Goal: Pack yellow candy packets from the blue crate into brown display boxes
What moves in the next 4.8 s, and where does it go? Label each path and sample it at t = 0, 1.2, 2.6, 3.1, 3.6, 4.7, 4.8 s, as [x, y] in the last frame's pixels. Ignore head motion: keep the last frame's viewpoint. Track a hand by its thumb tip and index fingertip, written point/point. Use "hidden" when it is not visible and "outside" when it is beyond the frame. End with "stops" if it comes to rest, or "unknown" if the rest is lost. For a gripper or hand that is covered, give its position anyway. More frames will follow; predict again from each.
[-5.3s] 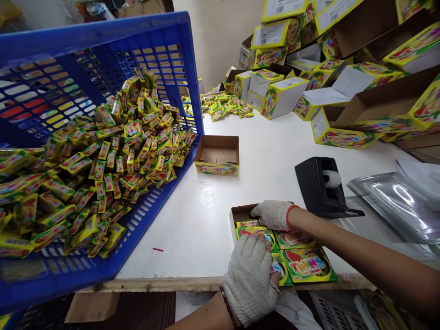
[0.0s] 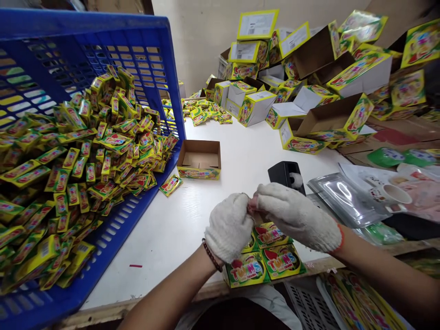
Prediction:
yellow candy packet: [255, 211] [245, 219] [248, 220] [248, 218] [245, 220] hidden hidden
yellow candy packet: [170, 185] [170, 185] [170, 185] [170, 185] [170, 185] [262, 212] [257, 214]
left hand: [249, 211]/[251, 208] [279, 267]/[265, 240] [277, 271]/[265, 246] [277, 269]/[266, 246] [212, 200]/[213, 199] [277, 257]/[268, 245] [279, 267]/[270, 247]
right hand: [260, 204]/[251, 205] [250, 215]/[250, 216] [259, 227]/[256, 226] [260, 225]/[255, 227] [255, 220]/[250, 226] [281, 208]/[276, 206] [272, 210]/[268, 209]

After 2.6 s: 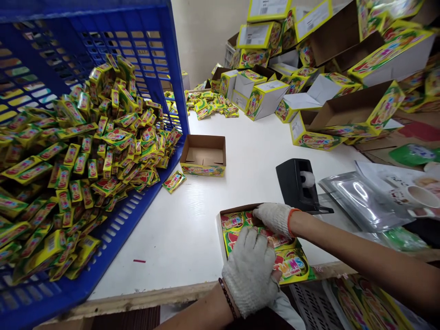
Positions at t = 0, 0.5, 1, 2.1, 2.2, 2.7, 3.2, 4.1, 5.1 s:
yellow candy packet: [174, 182] [174, 182] [174, 182] [269, 211] [263, 212] [245, 217] [244, 219] [248, 222] hidden
left hand: [283, 274]/[271, 248] [283, 273]/[271, 248] [216, 198]/[216, 197] [283, 261]/[274, 248] [285, 271]/[276, 249] [286, 275]/[276, 249] [284, 276]/[274, 245] [287, 279]/[272, 245] [285, 273]/[274, 248]
right hand: [265, 227]/[261, 225] [265, 225]/[260, 227] [260, 219]/[254, 225] [290, 209]/[284, 207] [280, 210]/[275, 209] [261, 227]/[250, 223] [251, 224]/[245, 224] [253, 223]/[244, 219] [259, 228]/[249, 227]

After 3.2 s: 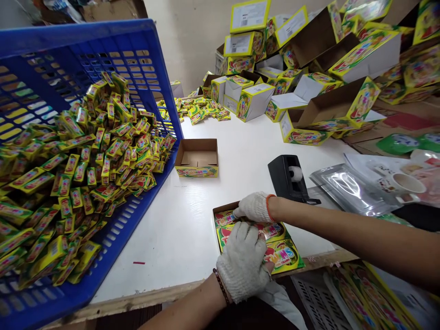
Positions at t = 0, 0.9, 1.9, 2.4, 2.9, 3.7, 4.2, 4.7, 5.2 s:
yellow candy packet: hidden hidden hidden hidden hidden [151, 178] [216, 192] [226, 191] [220, 183]
left hand: [275, 267]/[266, 238] [278, 269]/[263, 238] [276, 263]/[266, 241] [278, 262]/[266, 241] [278, 265]/[266, 246] [149, 184]/[154, 180] [203, 193]/[205, 191] [207, 193]/[209, 191] [220, 182]/[218, 179]
right hand: [244, 221]/[240, 221] [247, 219]/[238, 217] [252, 224]/[243, 224] [252, 219]/[243, 222] [253, 223]/[245, 225] [236, 202]/[233, 206] [229, 189]/[230, 190] [235, 187]/[226, 187] [230, 178]/[218, 171]

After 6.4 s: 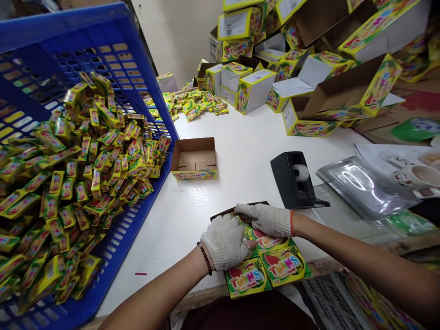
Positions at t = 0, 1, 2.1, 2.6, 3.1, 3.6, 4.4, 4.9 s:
yellow candy packet: [241, 221] [242, 219] [232, 221] [239, 212] [228, 217] [234, 223] [238, 222] [230, 224]
left hand: [253, 241]/[241, 234] [268, 251]/[255, 223] [226, 234]/[228, 223] [229, 215]/[225, 200] [221, 203]/[223, 208] [225, 219]/[227, 217] [226, 217]/[230, 214] [224, 236]/[225, 239]
right hand: [253, 223]/[234, 217] [250, 218]/[242, 219] [242, 218]/[242, 216] [254, 211]/[257, 205] [251, 228]/[247, 230] [251, 241]/[247, 245] [251, 241]/[244, 243] [251, 240]/[242, 240]

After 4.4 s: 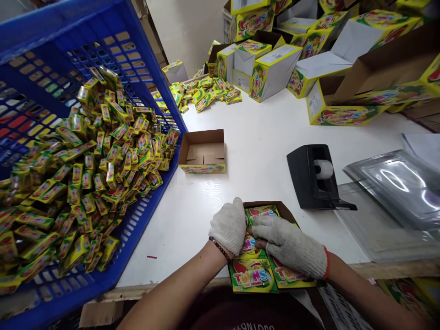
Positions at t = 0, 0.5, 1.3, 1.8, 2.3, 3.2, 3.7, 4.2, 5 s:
yellow candy packet: [245, 218] [236, 219] [234, 219] [234, 219] [234, 219] hidden hidden hidden hidden
yellow candy packet: hidden hidden hidden [148, 155] [208, 199] [240, 219] [229, 221] stops
yellow candy packet: hidden hidden hidden hidden hidden hidden hidden [165, 186] [263, 214]
left hand: [232, 212]/[236, 209] [229, 231]/[229, 234] [240, 233]/[230, 236] [145, 154]/[152, 160] [206, 202]/[216, 196] [218, 214]/[218, 202] [160, 176]/[164, 179] [167, 188]/[170, 191] [263, 246]/[249, 234]
right hand: [257, 239]/[250, 240] [257, 238]/[247, 237] [260, 231]/[250, 237] [248, 226]/[239, 233] [239, 199]/[224, 191] [254, 212]/[247, 214] [246, 213]/[237, 218] [243, 213]/[241, 216] [272, 212]/[264, 209]

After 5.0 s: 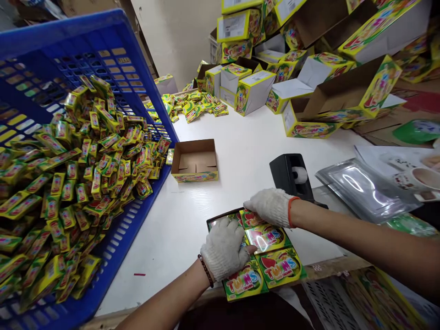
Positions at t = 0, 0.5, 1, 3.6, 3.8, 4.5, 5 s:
yellow candy packet: [252, 218] [246, 220] [265, 214] hidden hidden hidden hidden
yellow candy packet: hidden hidden hidden [142, 190] [176, 197] [219, 211] [245, 219]
left hand: [254, 250]/[241, 239] [251, 253]/[245, 240] [272, 237]/[266, 221] [157, 190]/[154, 191] [186, 206]/[173, 196] [252, 243]/[248, 235] [180, 183]/[177, 185]
right hand: [260, 215]/[253, 213] [252, 213]/[249, 213] [271, 204]/[264, 207] [252, 233]/[240, 234] [222, 216]/[217, 217] unknown

